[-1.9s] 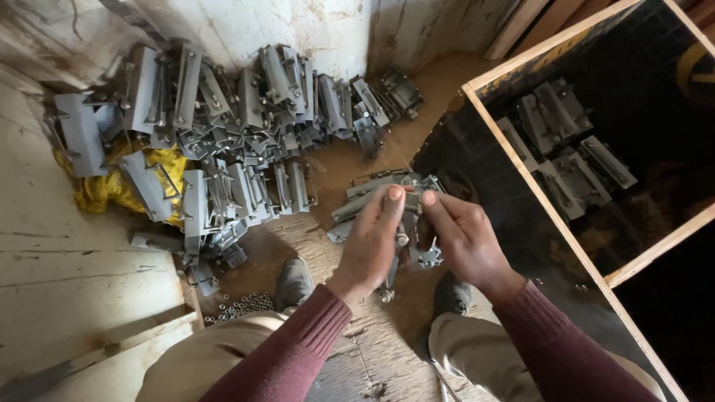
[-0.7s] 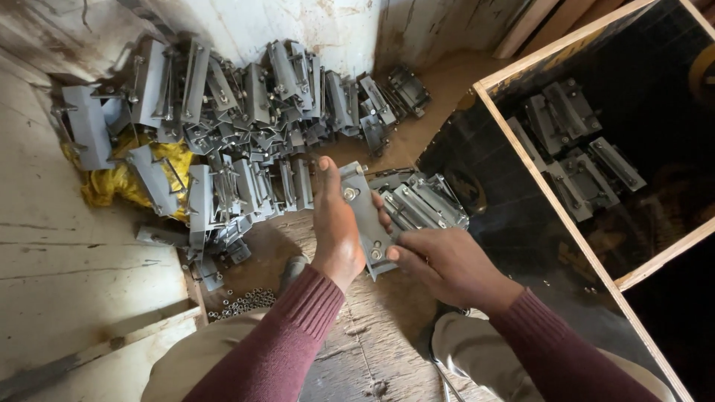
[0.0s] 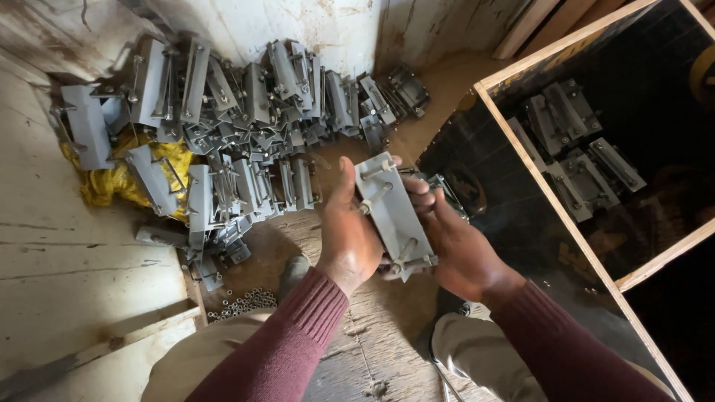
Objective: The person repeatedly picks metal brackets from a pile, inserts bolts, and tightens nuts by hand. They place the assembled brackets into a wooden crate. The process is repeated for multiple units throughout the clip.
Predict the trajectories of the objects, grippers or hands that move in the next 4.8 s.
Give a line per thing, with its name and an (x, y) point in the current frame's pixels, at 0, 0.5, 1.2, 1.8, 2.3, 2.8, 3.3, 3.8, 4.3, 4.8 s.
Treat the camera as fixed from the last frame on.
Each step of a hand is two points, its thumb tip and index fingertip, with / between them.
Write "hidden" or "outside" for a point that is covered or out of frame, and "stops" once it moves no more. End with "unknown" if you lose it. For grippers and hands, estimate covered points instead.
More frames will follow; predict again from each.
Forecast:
grey metal bracket with bolts: (394, 217) (420, 213) (468, 176) (406, 139) hidden hidden hidden hidden hidden hidden
grey metal bracket with bolts: (373, 134) (373, 134) (373, 134) (373, 134) (373, 134) (375, 134) (373, 130) (346, 190) (391, 249) (393, 246)
left hand: (339, 160)/(399, 162) (347, 164)/(375, 172) (296, 170)/(335, 175) (329, 188)/(366, 198) (329, 202)/(366, 216) (332, 200)/(346, 195) (336, 189)/(343, 182) (372, 174)/(357, 175) (390, 200)/(387, 198) (394, 201)/(403, 208)
right hand: (440, 174)/(406, 203) (443, 189)/(412, 203) (471, 169)/(462, 163) (409, 150)/(403, 134) (385, 166)/(396, 170) (374, 144)/(381, 138) (389, 133)/(385, 120) (367, 188)/(349, 190) (433, 206)/(427, 195) (418, 230)/(422, 191)

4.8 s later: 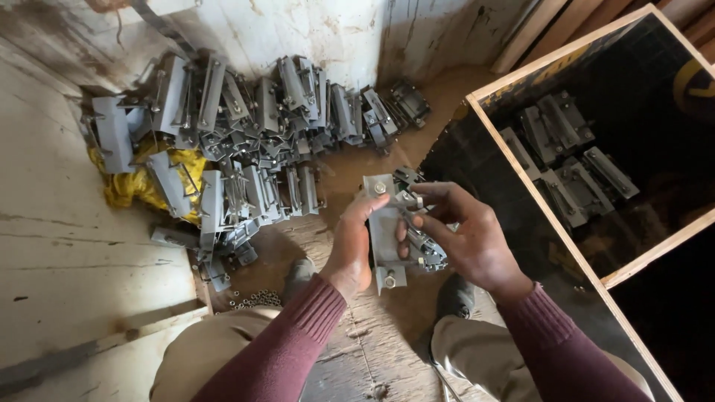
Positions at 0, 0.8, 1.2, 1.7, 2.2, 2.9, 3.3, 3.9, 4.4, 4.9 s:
grey metal bracket with bolts: (385, 232) (370, 225) (373, 232) (387, 242) stops
left hand: (388, 196)/(397, 203) (375, 199)/(373, 193) (376, 193)/(377, 194) (398, 208)/(402, 210) (400, 211)/(403, 211) stops
right hand: (409, 220)/(413, 186) (406, 252)/(405, 243) (412, 230)/(418, 194) (405, 226)/(410, 213) (419, 211)/(419, 238) (416, 214)/(417, 238) (419, 211)/(423, 249) (415, 212)/(421, 246) (398, 226)/(408, 234) (420, 214)/(415, 247)

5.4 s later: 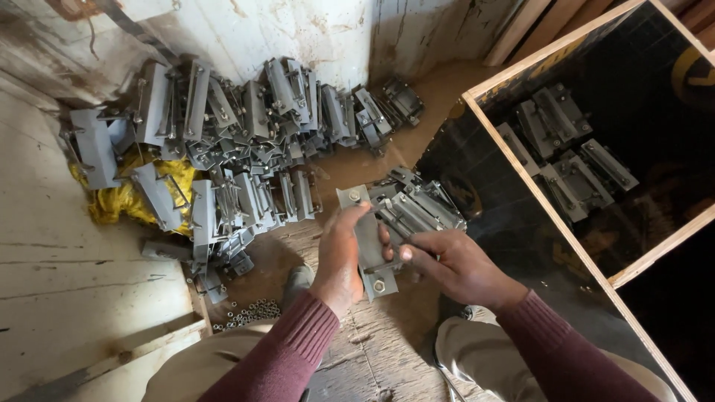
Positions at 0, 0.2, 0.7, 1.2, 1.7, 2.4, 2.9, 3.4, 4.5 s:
grey metal bracket with bolts: (368, 241) (366, 240) (368, 242) (368, 240) (373, 235) (392, 228) (390, 229) (362, 228) (353, 239)
left hand: (367, 205)/(370, 213) (363, 204)/(367, 213) (365, 203)/(364, 214) (365, 203)/(367, 211) (398, 212)/(377, 210) (401, 241)/(387, 213) (394, 243)/(381, 211) (377, 214)/(350, 206) (346, 203)/(350, 212)
right hand: (396, 255)/(406, 272) (392, 262)/(399, 259) (399, 258)/(408, 261) (397, 260)/(405, 260) (399, 234)/(409, 222) (403, 240)/(414, 215) (416, 218)/(409, 247) (396, 260)/(397, 246) (373, 261)/(359, 249)

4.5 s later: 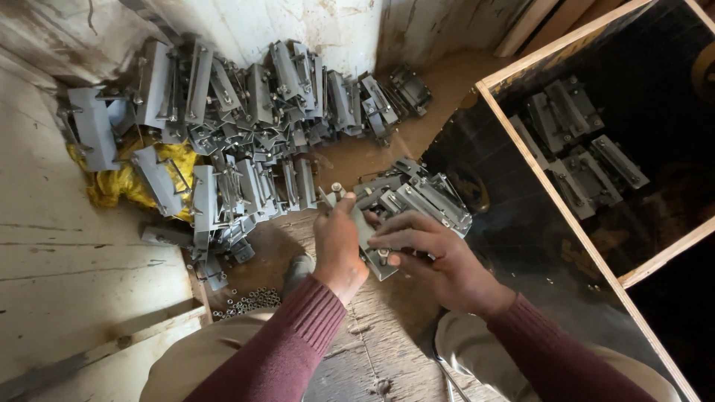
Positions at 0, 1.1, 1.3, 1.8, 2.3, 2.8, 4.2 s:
grey metal bracket with bolts: (362, 231) (367, 235) (371, 236) (370, 237) (370, 239) (375, 239) (448, 193)
left hand: (356, 195)/(359, 204) (358, 199)/(359, 205) (364, 199)/(364, 206) (365, 204)/(368, 213) (371, 201)/(375, 210) (365, 205)/(364, 210) (342, 184)/(338, 187)
right hand: (384, 255)/(369, 242) (386, 271)/(380, 245) (384, 276)/(388, 258) (385, 279)/(388, 256) (392, 283)/(383, 254) (394, 275)/(386, 260) (470, 181)/(438, 191)

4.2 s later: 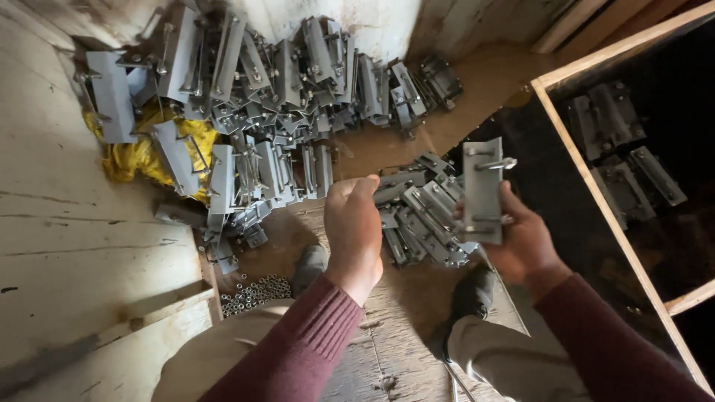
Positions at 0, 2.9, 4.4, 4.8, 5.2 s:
grey metal bracket with bolts: (483, 192) hidden (417, 168) stops
grey metal bracket with bolts: (402, 111) (409, 118) (455, 220) (454, 224) (456, 228)
left hand: (378, 175)/(370, 178) (419, 225)/(425, 248) (455, 228)/(439, 197) (454, 233)/(437, 204) (449, 233)/(429, 201)
right hand: (509, 182)/(472, 189) (403, 129)/(398, 126) (479, 209)/(476, 211) (478, 211)/(467, 221) (482, 212)/(466, 243)

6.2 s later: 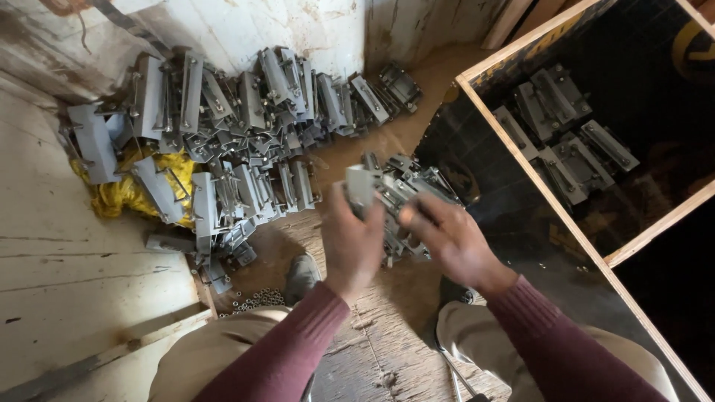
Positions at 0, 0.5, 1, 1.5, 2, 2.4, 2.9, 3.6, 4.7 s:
grey metal bracket with bolts: (363, 203) (346, 216) (344, 214) (347, 215) (355, 214) (360, 213) (364, 215) (383, 228) (387, 232)
left hand: (373, 201)/(357, 188) (352, 190)/(350, 199) (349, 190)/(347, 196) (351, 191)/(350, 197) (354, 181)/(358, 189) (359, 181)/(366, 189) (365, 183)/(372, 192) (394, 197)/(405, 208) (401, 206)/(408, 212)
right hand: (399, 216)/(398, 228) (383, 252)/(395, 250) (381, 258)/(386, 249) (383, 250)/(400, 256) (391, 234)/(397, 222) (392, 234)/(395, 228) (399, 232)/(403, 242) (420, 197)/(410, 214) (411, 204)/(411, 219)

